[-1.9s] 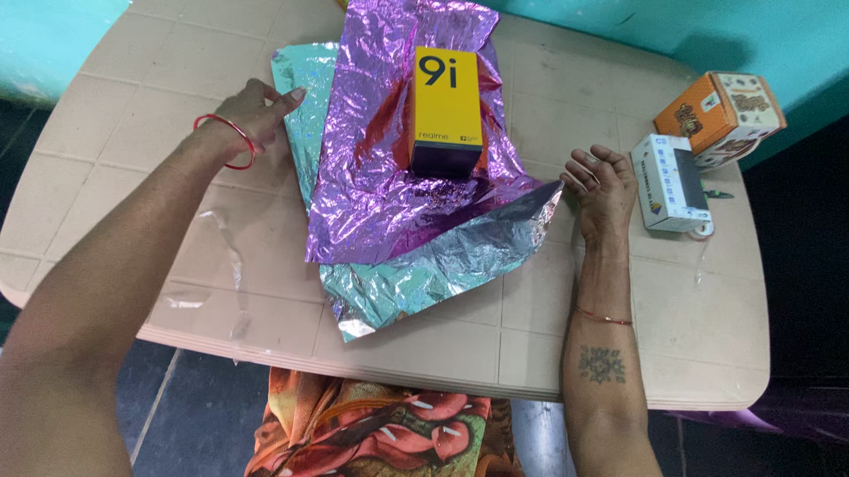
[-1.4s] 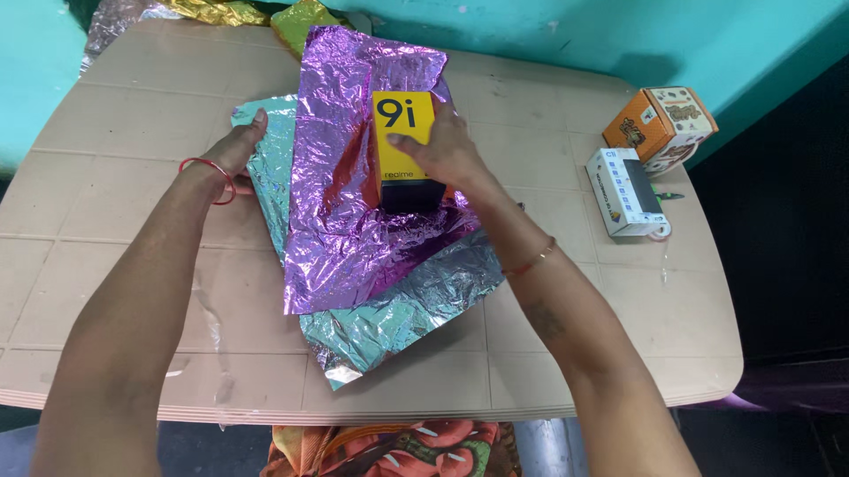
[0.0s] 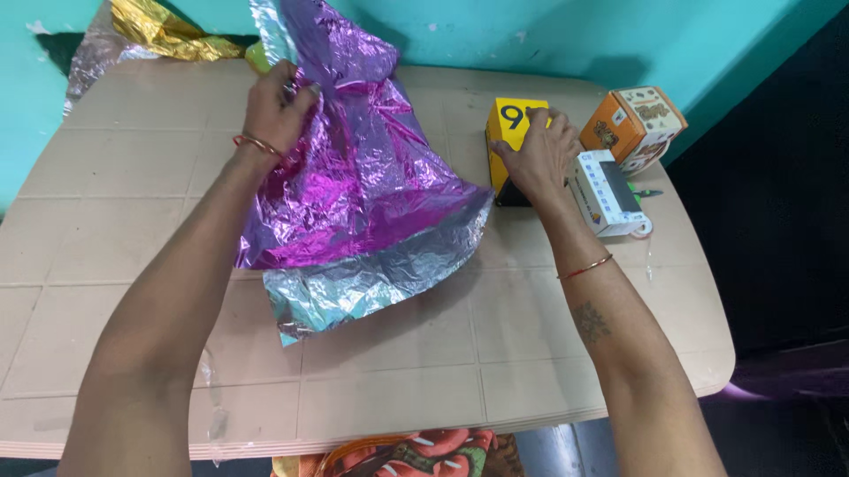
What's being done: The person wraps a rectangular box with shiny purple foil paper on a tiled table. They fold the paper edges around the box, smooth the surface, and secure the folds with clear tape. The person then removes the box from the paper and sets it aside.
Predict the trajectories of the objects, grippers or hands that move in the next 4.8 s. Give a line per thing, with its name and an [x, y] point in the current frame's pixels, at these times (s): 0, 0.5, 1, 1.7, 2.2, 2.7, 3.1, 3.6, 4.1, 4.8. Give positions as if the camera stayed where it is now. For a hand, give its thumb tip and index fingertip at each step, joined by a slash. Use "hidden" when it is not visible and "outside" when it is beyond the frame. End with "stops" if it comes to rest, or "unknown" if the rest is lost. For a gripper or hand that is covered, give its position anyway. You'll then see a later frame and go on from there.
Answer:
purple foil sheet: [356, 166] [390, 200] [405, 196] [413, 200] [425, 196] [451, 183] [408, 158] [373, 159] [375, 153] [380, 171]
teal and silver foil sheet: [365, 285] [366, 304] [361, 303] [354, 326] [360, 325] [384, 313] [341, 315] [268, 331] [336, 301] [357, 288]
left hand: [312, 92]/[301, 91] [394, 147]/[396, 123] [366, 75]/[366, 56] [369, 79]/[369, 77] [385, 99]/[378, 103] [334, 227]/[332, 203] [239, 189]/[231, 170] [167, 135]/[143, 115] [248, 242]/[245, 233] [251, 244]/[233, 241]
right hand: [494, 145]/[533, 111] outside/[429, 20] [412, 51]/[422, 14] [439, 27]/outside [446, 9]/outside outside [550, 5]/[559, 3] [543, 49]/[548, 33] [381, 9]/outside [521, 143]/[535, 142]

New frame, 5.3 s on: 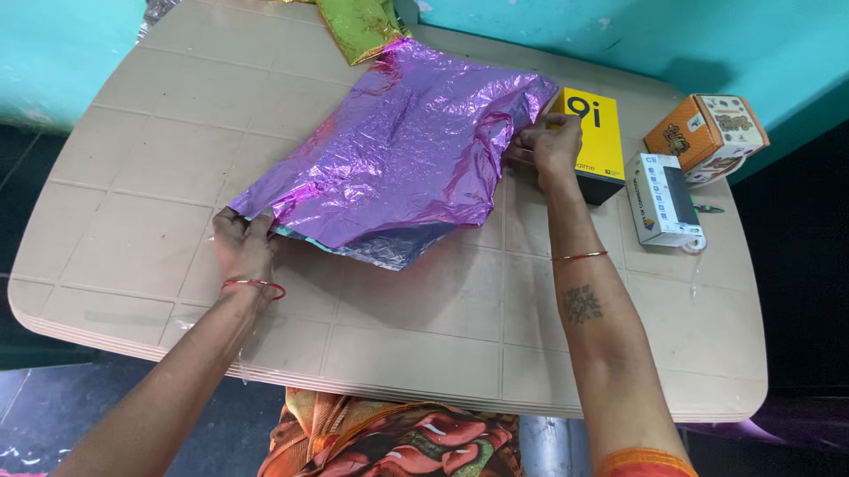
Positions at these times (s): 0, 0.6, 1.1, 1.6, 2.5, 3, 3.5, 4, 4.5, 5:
purple foil sheet: [405, 152] [402, 142] [391, 158] [393, 134] [302, 118] [291, 62] [341, 11] [382, 113] [435, 132] [440, 137]
teal and silver foil sheet: [385, 248] [395, 237] [283, 129] [277, 115] hidden hidden hidden [262, 239] [343, 240] [397, 251]
left hand: [269, 209]/[250, 206] [260, 203]/[242, 195] [370, 305]/[346, 231] [330, 219]/[351, 207] [145, 85]/[120, 77] outside [123, 116]/[112, 70] [427, 272]/[432, 251] [495, 264]/[489, 230] [369, 163]/[359, 155]
right hand: [526, 131]/[549, 114] [540, 121]/[566, 107] [521, 128]/[549, 117] [538, 122]/[545, 118] [508, 112]/[517, 84] [563, 21]/outside unknown

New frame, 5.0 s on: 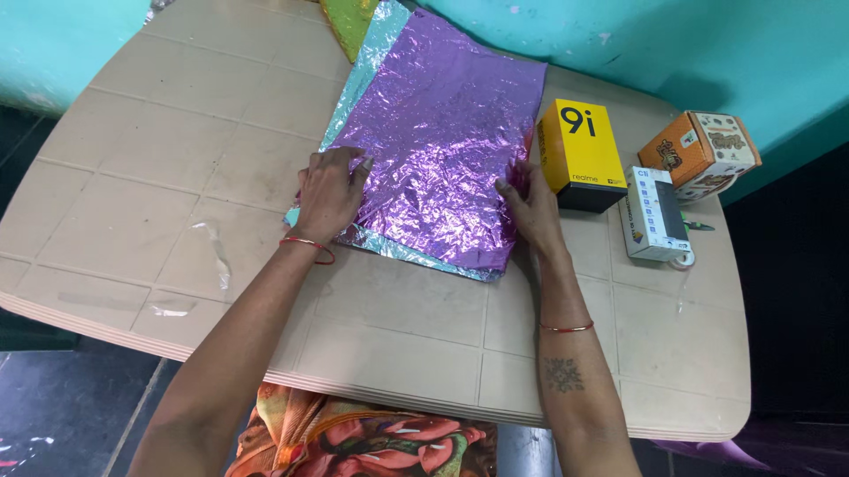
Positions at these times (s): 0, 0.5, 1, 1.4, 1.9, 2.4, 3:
purple foil sheet: [440, 139] [439, 144] [445, 151] [445, 141] [439, 154] [440, 163] [440, 177]
teal and silver foil sheet: [391, 249] [399, 248] [403, 248] [388, 238] [390, 243] [336, 187] [351, 120]
left hand: [369, 161]/[359, 152] [338, 130]/[343, 139] [355, 129]/[357, 131] [357, 123]/[360, 124] [348, 120]/[355, 126] [347, 117]/[354, 122] [371, 169]/[366, 142]
right hand: [501, 181]/[520, 167] [508, 189]/[520, 163] [502, 196]/[518, 171] [485, 261]/[484, 215] [511, 264]/[500, 243] [518, 257]/[509, 243] [549, 225]/[552, 209]

